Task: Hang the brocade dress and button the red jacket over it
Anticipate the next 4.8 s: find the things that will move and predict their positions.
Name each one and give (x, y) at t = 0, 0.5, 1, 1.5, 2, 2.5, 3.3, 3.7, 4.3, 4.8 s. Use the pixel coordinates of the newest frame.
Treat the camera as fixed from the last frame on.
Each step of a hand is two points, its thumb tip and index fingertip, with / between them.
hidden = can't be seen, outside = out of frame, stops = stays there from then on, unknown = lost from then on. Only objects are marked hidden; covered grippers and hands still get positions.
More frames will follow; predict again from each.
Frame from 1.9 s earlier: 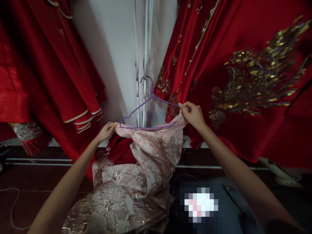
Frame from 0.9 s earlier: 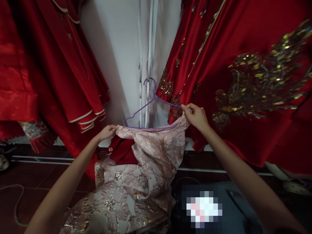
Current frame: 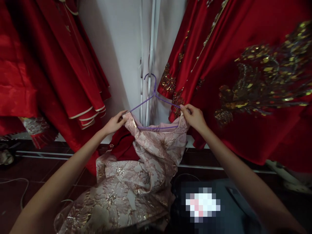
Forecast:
red jacket with jeweled clasps: (123, 146) (121, 144) (121, 140) (125, 134) (127, 133) (126, 132) (130, 131) (134, 123) (147, 117) (150, 112)
left hand: (128, 121)/(127, 116) (112, 138)/(114, 136) (112, 118)/(114, 115) (132, 105)/(131, 105) (138, 99)/(136, 103) (134, 102)/(135, 108) (134, 109)/(133, 113) (133, 110)/(131, 113) (134, 113)/(133, 113) (125, 118)/(123, 117)
right hand: (181, 107)/(182, 113) (182, 106)/(187, 112) (184, 106)/(189, 113) (180, 109)/(184, 116) (175, 113)/(185, 119) (156, 118)/(159, 120) (169, 106)/(166, 100) (199, 113)/(196, 108) (155, 119)/(157, 123) (168, 117)/(170, 127)

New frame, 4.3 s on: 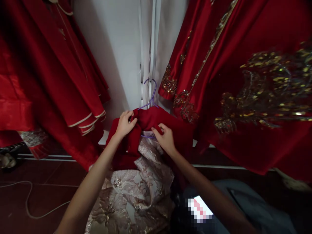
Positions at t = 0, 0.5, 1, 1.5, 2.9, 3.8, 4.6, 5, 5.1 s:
red jacket with jeweled clasps: (148, 127) (150, 123) (150, 123) (150, 127) (150, 135) (151, 135) (150, 137) (153, 139) (153, 140)
left hand: (135, 120)/(134, 121) (125, 126)/(123, 126) (112, 134)/(116, 129) (136, 139)/(135, 134) (148, 141)/(150, 138) (153, 142)/(154, 142) (145, 144)/(147, 138) (140, 132)/(150, 130) (139, 136)/(152, 134)
right hand: (156, 127)/(158, 131) (170, 126)/(171, 135) (168, 125)/(168, 131) (165, 138)/(173, 133) (155, 137)/(154, 133) (156, 141)/(155, 132) (168, 164)/(166, 162) (171, 143)/(164, 143) (155, 148)/(154, 151)

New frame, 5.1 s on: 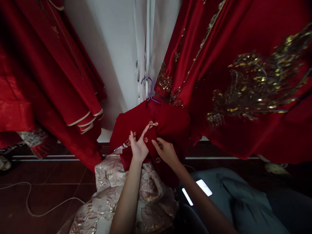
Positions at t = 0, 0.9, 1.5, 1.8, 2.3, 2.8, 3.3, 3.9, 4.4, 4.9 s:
left hand: (138, 132)/(150, 129) (131, 139)/(133, 139) (131, 142)/(127, 138) (133, 142)/(129, 137) (134, 142)/(130, 138) (135, 141)/(130, 138) (137, 140)/(132, 134) (142, 160)/(144, 155) (143, 156)/(143, 154) (141, 155)/(140, 151)
right hand: (154, 141)/(152, 145) (139, 146)/(140, 141) (140, 143)/(140, 143) (138, 142)/(139, 140) (138, 140)/(138, 139) (139, 140)/(139, 138) (140, 138)/(139, 135) (148, 166)/(148, 160) (147, 153)/(149, 152) (143, 151)/(143, 150)

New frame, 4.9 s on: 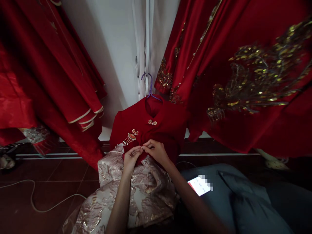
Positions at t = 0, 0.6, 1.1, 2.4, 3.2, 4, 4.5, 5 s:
red jacket with jeweled clasps: (150, 133) (150, 134) (151, 134) (154, 137) (153, 137) (154, 140) stops
left hand: (142, 152)/(141, 148) (141, 152)/(141, 149) (141, 153)/(141, 149) (151, 161)/(148, 157) (151, 162)/(148, 158) (141, 142)/(142, 138) (144, 142)/(142, 140) (156, 134)/(155, 131)
right hand: (144, 148)/(144, 147) (144, 148)/(142, 146) (143, 149)/(141, 146) (153, 157)/(150, 153) (152, 159)/(150, 157) (161, 169)/(158, 165) (161, 167)/(158, 164) (165, 171)/(162, 167)

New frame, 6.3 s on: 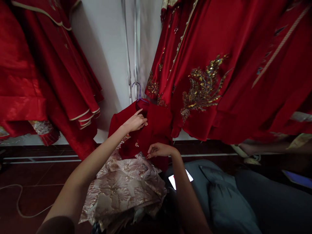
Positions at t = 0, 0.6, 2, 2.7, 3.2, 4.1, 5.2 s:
pink and gold brocade dress: (128, 184) (128, 184) (128, 184) (128, 184) (133, 166) (133, 171) (133, 170)
red jacket with jeweled clasps: (143, 133) (143, 133) (143, 131) (123, 124) (116, 146) stops
left hand: (144, 126)/(146, 127) (145, 125)/(145, 125) (132, 118)/(134, 111) (110, 114)/(110, 115) (114, 129)/(112, 122) (124, 130)/(125, 131) (140, 129)/(141, 130)
right hand: (149, 158)/(149, 155) (149, 157)/(149, 155) (142, 116)/(144, 114) (157, 112)/(164, 111) (165, 112)/(164, 113) (165, 132)/(164, 133) (174, 110)/(173, 111)

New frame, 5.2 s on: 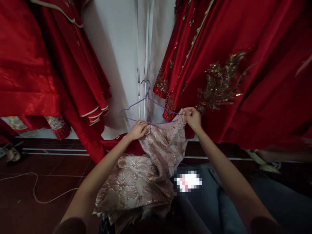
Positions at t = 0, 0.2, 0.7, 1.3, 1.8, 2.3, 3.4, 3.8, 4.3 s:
pink and gold brocade dress: (140, 169) (141, 170) (142, 167) (142, 167) (142, 168) (143, 168) (143, 166) (144, 166) (147, 168)
red jacket with jeweled clasps: (126, 146) (126, 146) (126, 146) (126, 146) (126, 146) (126, 146) (124, 143) (120, 139) (131, 128)
left hand: (149, 128)/(150, 129) (153, 127)/(155, 128) (120, 123)/(121, 125) (119, 123)/(120, 123) (119, 121)/(120, 124) (118, 122)/(120, 124) (122, 138)/(121, 133) (119, 121)/(117, 123) (144, 99)/(143, 101)
right hand: (186, 110)/(185, 110) (175, 107)/(174, 107) (172, 105)/(173, 107) (172, 104)/(174, 106) (173, 104)/(174, 106) (173, 104)/(174, 106) (171, 106)/(174, 107) (171, 105)/(174, 107) (167, 108)/(171, 111)

